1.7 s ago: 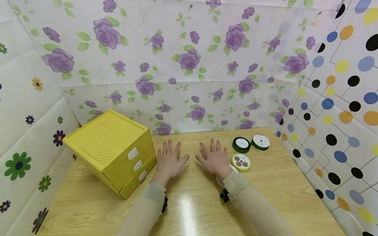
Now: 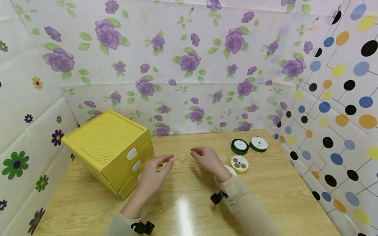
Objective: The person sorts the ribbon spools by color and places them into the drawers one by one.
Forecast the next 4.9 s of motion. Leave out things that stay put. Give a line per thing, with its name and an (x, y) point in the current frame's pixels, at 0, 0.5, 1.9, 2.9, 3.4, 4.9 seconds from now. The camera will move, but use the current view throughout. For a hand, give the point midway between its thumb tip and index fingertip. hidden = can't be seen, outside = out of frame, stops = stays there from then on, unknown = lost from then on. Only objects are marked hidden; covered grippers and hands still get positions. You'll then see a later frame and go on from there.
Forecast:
yellow three-drawer organizer: (113, 151) (113, 151) (113, 151) (113, 151) (113, 150) (135, 148)
yellow top drawer with white handle: (128, 155) (128, 155) (128, 155) (128, 155) (127, 154) (143, 157)
left hand: (173, 157) (156, 155) (76, 157) (92, 157) (92, 157) (109, 150)
right hand: (188, 149) (181, 146) (154, 123) (144, 124) (143, 127) (164, 133)

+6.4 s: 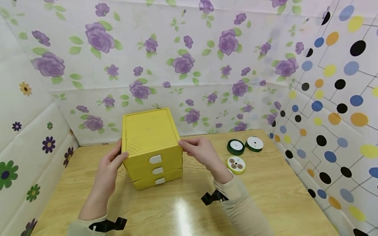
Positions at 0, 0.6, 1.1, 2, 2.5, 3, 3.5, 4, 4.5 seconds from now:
yellow three-drawer organizer: (152, 147) (157, 144) (158, 141) stops
yellow top drawer with white handle: (154, 159) (157, 156) (158, 153) (158, 150) stops
left hand: (126, 142) (131, 138) (132, 135) (132, 132) stops
right hand: (177, 139) (181, 136) (181, 134) (181, 132) (182, 133) (185, 143) (174, 152) (163, 156) (158, 150)

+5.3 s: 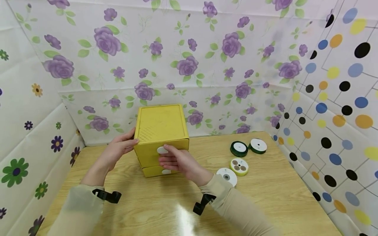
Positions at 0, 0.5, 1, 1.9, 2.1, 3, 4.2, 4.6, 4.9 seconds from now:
yellow top drawer with white handle: (162, 150) (161, 152) (161, 156) (161, 159) stops
right hand: (161, 150) (161, 157) (161, 165) (161, 174) (161, 176) (162, 179) (206, 171) (216, 175) (218, 179)

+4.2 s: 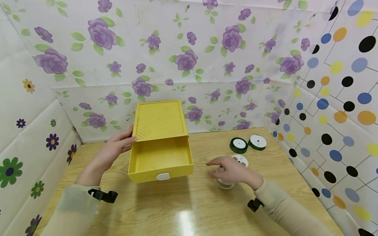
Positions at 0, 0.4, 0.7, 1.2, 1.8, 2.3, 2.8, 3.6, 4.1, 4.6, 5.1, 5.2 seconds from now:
wide white spool of pale gold ribbon: (225, 178) (225, 178) (225, 178) (225, 177) (225, 177) (223, 176) (219, 171) (207, 161) (189, 151) (169, 146) (157, 152) (156, 152)
right hand: (206, 169) (216, 172) (218, 176) (218, 176) (218, 176) (216, 172) (213, 167) (202, 158) (184, 149) (164, 143) (152, 148) (151, 149)

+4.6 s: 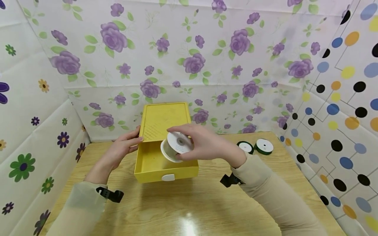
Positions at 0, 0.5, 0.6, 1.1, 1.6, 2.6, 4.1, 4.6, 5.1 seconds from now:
wide white spool of pale gold ribbon: (177, 147) (164, 153) (164, 153) (163, 158) (163, 160) (168, 159) stops
right hand: (171, 144) (159, 148) (158, 149) (157, 156) (157, 159) (162, 159) (173, 148) (194, 137) (195, 161)

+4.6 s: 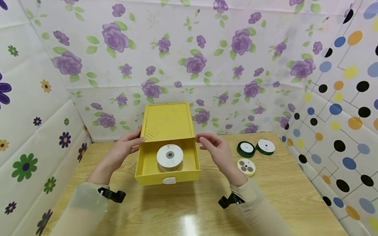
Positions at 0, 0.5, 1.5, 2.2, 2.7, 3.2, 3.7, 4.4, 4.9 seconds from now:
yellow top drawer with white handle: (168, 162) (168, 162) (168, 162) (167, 162) (168, 160) (168, 156) (168, 152) (169, 149) (168, 148)
wide white spool of pale gold ribbon: (170, 157) (170, 157) (170, 157) (170, 157) (170, 156) (170, 148) (170, 142) hidden hidden
right hand: (196, 137) (197, 161) (176, 186) (170, 183) (169, 178) (169, 167) (169, 156) (169, 149) (170, 149)

